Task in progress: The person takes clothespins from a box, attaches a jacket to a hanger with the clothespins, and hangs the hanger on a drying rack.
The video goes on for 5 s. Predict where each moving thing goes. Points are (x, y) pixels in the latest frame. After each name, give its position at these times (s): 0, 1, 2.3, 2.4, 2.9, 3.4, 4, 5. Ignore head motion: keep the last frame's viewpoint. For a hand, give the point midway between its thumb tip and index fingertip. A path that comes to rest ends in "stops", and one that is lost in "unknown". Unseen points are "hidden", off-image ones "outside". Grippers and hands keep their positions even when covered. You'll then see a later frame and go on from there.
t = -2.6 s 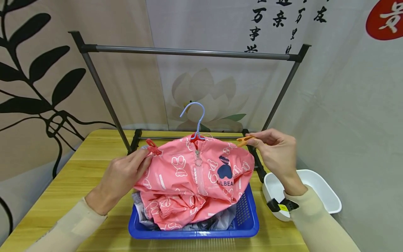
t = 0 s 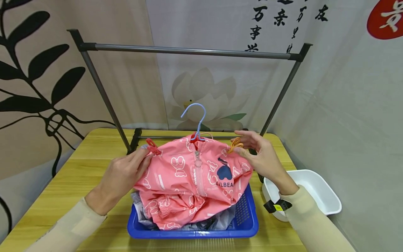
left hand: (148, 156) (147, 156) (146, 158) (146, 158) (146, 158) (146, 158) (141, 158) (131, 183)
right hand: (231, 142) (232, 155) (227, 162) (227, 162) (229, 159) (230, 158) (231, 159) (233, 160)

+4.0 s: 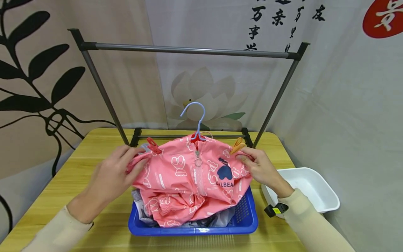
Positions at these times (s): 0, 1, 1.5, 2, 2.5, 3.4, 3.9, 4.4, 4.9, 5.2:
pink patterned jacket on blue hanger: (194, 177) (193, 178) (193, 177) (194, 173) (190, 169) (183, 166) (184, 164) stops
blue plastic basket: (193, 205) (193, 205) (192, 205) (184, 202) (169, 198) (153, 195) (148, 194) stops
gray and white jacket on pink hanger: (144, 213) (144, 213) (140, 209) (135, 201) (128, 191) (120, 186) stops
left hand: (142, 156) (133, 181) (137, 187) (127, 189) (114, 189) (98, 187) (93, 187) unknown

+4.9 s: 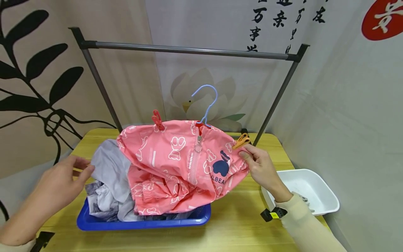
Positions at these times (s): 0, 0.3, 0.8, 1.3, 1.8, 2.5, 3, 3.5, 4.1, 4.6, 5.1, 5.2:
pink patterned jacket on blue hanger: (184, 164) (185, 162) (187, 162) (189, 159) (189, 159) (188, 159) (189, 155) (194, 147) (208, 141) (223, 131) (234, 125) (234, 123)
orange clothespin: (242, 141) (242, 140) (241, 139) (241, 143) (242, 144) (239, 146) (240, 145) (243, 143) (259, 133) (272, 124) (274, 116) (275, 115)
left hand: (91, 167) (135, 182) (165, 197) (150, 189) (174, 197) (176, 180) (174, 180) (168, 166) (181, 149) (206, 137) (218, 129) (219, 129)
right hand: (233, 152) (233, 151) (232, 150) (232, 152) (233, 154) (230, 155) (231, 156) (233, 154) (249, 143) (260, 135) (264, 126) (265, 126)

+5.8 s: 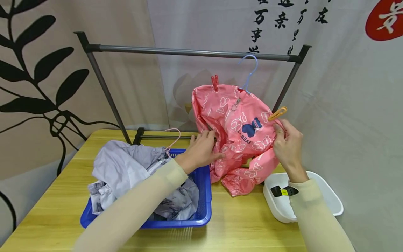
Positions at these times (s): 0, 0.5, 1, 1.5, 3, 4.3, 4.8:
orange clothespin: (278, 114) (280, 116) (279, 118) (279, 117) (277, 110) (274, 103) (274, 103)
left hand: (216, 142) (199, 142) (164, 125) (118, 109) (112, 103) stops
right hand: (269, 122) (270, 124) (270, 126) (271, 126) (269, 118) (266, 111) (269, 112)

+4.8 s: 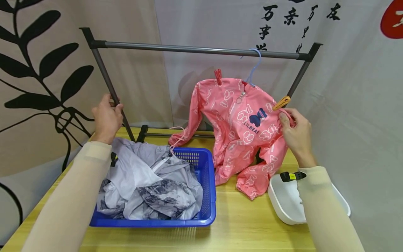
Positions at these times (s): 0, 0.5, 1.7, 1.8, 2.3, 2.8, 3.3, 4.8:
pink patterned jacket on blue hanger: (240, 129) (248, 130) (250, 124) stops
orange clothespin: (281, 104) (291, 105) stops
gray and white jacket on pink hanger: (150, 181) (150, 181) (150, 181) (150, 181) (150, 181) (150, 181) (150, 180) (158, 161)
left hand: (116, 101) (116, 101) (117, 116) (123, 121) (144, 144) (144, 146) (139, 143) (129, 107)
right hand: (276, 112) (287, 115) (287, 128) (284, 131) (267, 146) (246, 154) (228, 158) (204, 154)

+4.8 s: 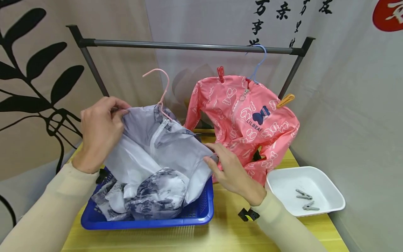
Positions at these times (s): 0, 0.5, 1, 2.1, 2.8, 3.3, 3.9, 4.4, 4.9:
gray and white jacket on pink hanger: (154, 162) (163, 160) (168, 161) (175, 159) (173, 161) (171, 161) (169, 163) stops
left hand: (122, 108) (134, 108) (143, 111) (140, 118) (145, 129) (142, 130) (137, 136) (134, 138) (132, 139)
right hand: (200, 153) (207, 146) (215, 145) (212, 127) (215, 126) (222, 127) (256, 139) (270, 155) (283, 172)

